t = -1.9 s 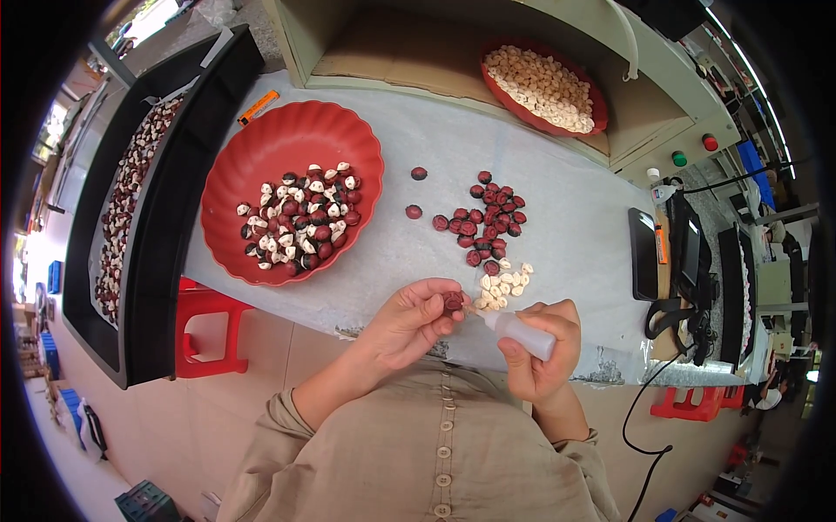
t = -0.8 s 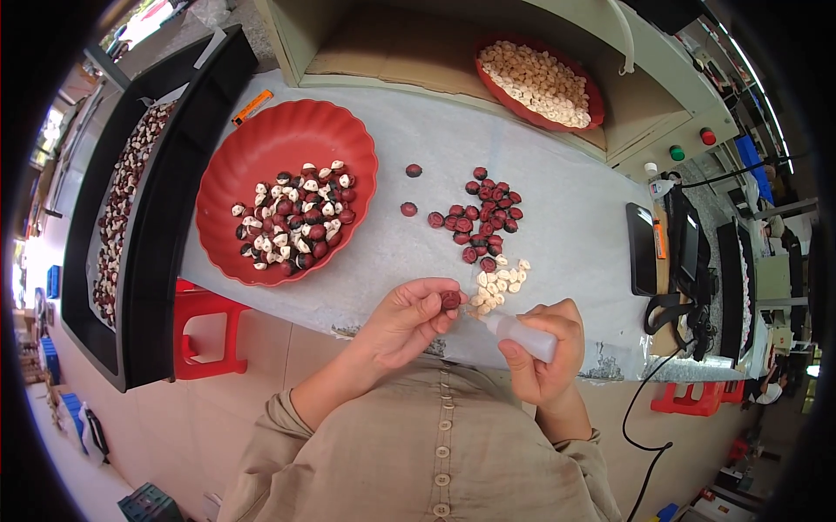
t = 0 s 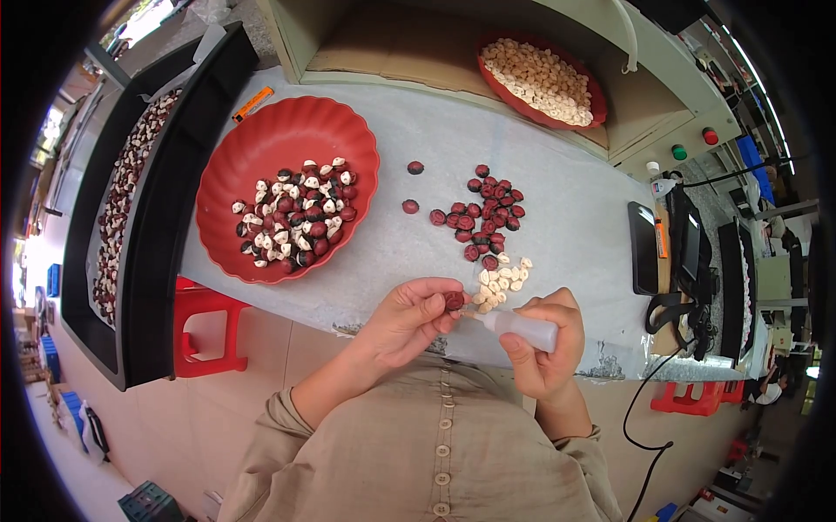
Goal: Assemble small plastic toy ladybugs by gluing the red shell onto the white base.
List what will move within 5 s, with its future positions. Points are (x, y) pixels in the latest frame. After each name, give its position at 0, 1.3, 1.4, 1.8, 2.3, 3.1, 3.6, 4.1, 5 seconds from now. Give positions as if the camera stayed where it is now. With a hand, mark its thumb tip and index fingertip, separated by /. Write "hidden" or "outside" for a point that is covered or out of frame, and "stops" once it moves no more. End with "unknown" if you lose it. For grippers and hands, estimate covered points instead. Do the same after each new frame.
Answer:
translucent glue bottle: (525, 330) (547, 278) (544, 277) (544, 279) (546, 293) (517, 305) (511, 312) (572, 301) (566, 303)
red ladybug shell: (453, 300) (454, 303) (456, 305) (457, 305) (470, 298) (471, 298) (472, 308) (468, 306) hidden
white ladybug base: hidden hidden hidden (521, 272) (510, 283) (477, 301) (474, 304) hidden hidden
white ladybug base: (526, 262) (526, 262) (527, 260) (538, 241) stops
left hand: (438, 298)/(456, 286) (438, 301)/(456, 289) (440, 302)/(457, 290) (444, 303)/(461, 291) (458, 293)/(474, 286) (463, 289)/(479, 288) (477, 304)/(489, 295) (472, 308)/(485, 304) (354, 243)/(358, 224)
right hand: (503, 331)/(529, 310) (527, 277)/(532, 272) (525, 278)/(530, 270) (525, 281)/(531, 269) (513, 289)/(514, 274) (486, 307)/(487, 296) (485, 316)/(490, 300) (543, 303)/(554, 293) (536, 308)/(547, 297)

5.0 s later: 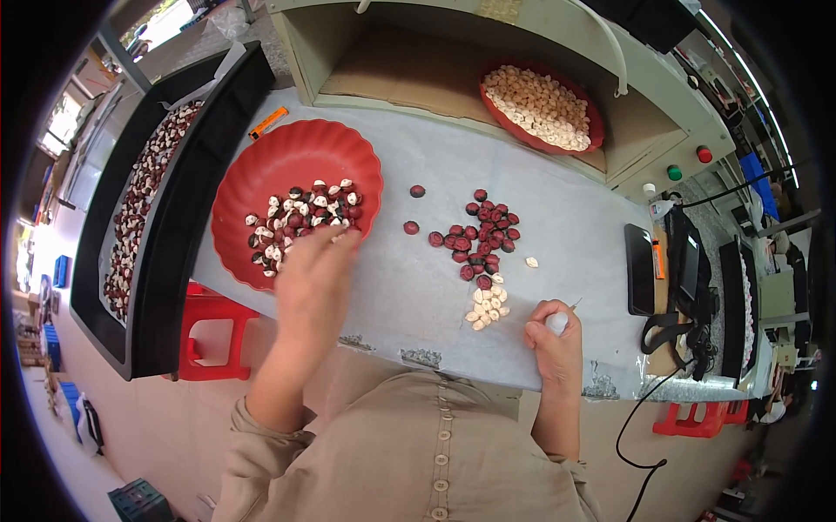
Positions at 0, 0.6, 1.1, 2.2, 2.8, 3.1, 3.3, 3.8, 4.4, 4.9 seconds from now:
translucent glue bottle: (556, 322) (545, 319) (537, 315) (508, 331) (508, 334) (505, 338) (506, 338) (506, 342) (507, 346) (506, 338)
red ladybug shell: (466, 273) (460, 295) (446, 314) (440, 313) stops
left hand: (354, 261)/(357, 243) (458, 292)/(464, 282) (433, 311)/(453, 299) (424, 306)/(448, 301) stops
right hand: (526, 327)/(538, 317) (543, 322)/(549, 301) (546, 317)/(540, 298) (496, 335)/(516, 314) (490, 339)/(514, 316) (484, 344)/(508, 319) (483, 343)/(509, 318) unknown

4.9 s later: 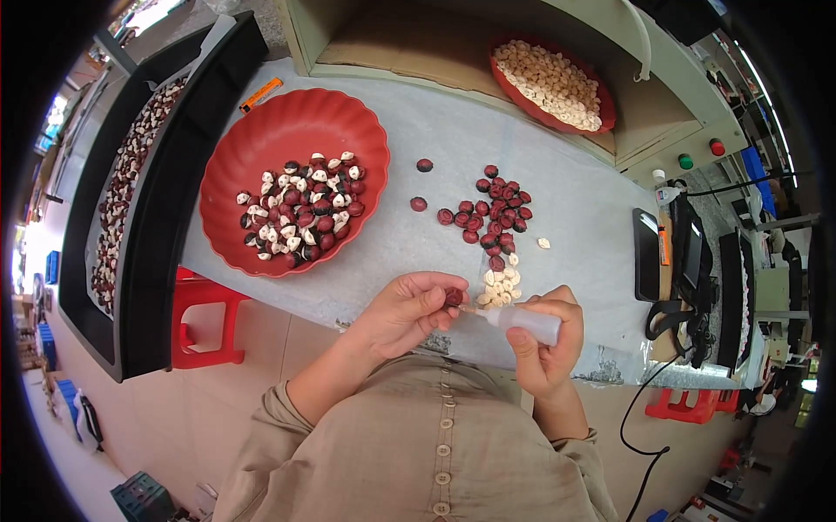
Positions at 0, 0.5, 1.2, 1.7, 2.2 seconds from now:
translucent glue bottle: (526, 324) (527, 323) (586, 275) (578, 257) (576, 266)
right hand: (507, 327)/(531, 306) (508, 326)/(532, 305) (593, 273)/(595, 263) (557, 253)/(560, 247) (548, 262)/(550, 255)

